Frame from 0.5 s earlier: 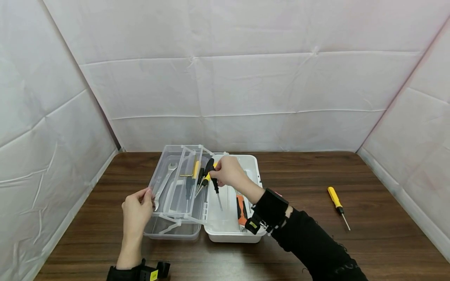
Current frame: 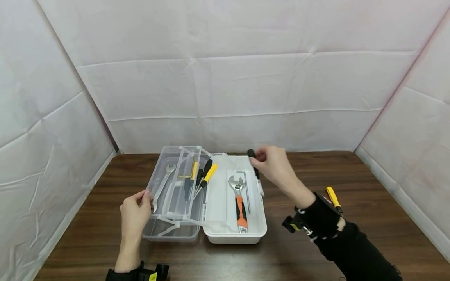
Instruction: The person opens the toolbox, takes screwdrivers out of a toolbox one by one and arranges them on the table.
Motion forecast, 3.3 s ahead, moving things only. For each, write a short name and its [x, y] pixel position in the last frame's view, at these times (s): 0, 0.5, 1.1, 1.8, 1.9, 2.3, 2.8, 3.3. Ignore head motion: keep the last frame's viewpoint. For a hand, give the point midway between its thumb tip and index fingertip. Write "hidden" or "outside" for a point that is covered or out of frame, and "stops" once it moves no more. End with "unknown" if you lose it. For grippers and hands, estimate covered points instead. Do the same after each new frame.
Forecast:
small black-handled screwdriver: [256, 169] [306, 183] [324, 198] [326, 206] stops
right hand: [252, 159] [302, 170] [319, 185] [321, 192] [321, 192] [318, 186] [281, 170] [234, 162]

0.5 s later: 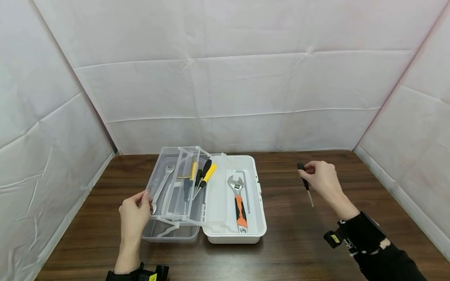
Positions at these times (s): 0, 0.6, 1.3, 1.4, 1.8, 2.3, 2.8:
small black-handled screwdriver: [305, 182] [323, 197] [325, 204] stops
right hand: [301, 169] [318, 185] [320, 191] [320, 191] [317, 185] [280, 170] [233, 162]

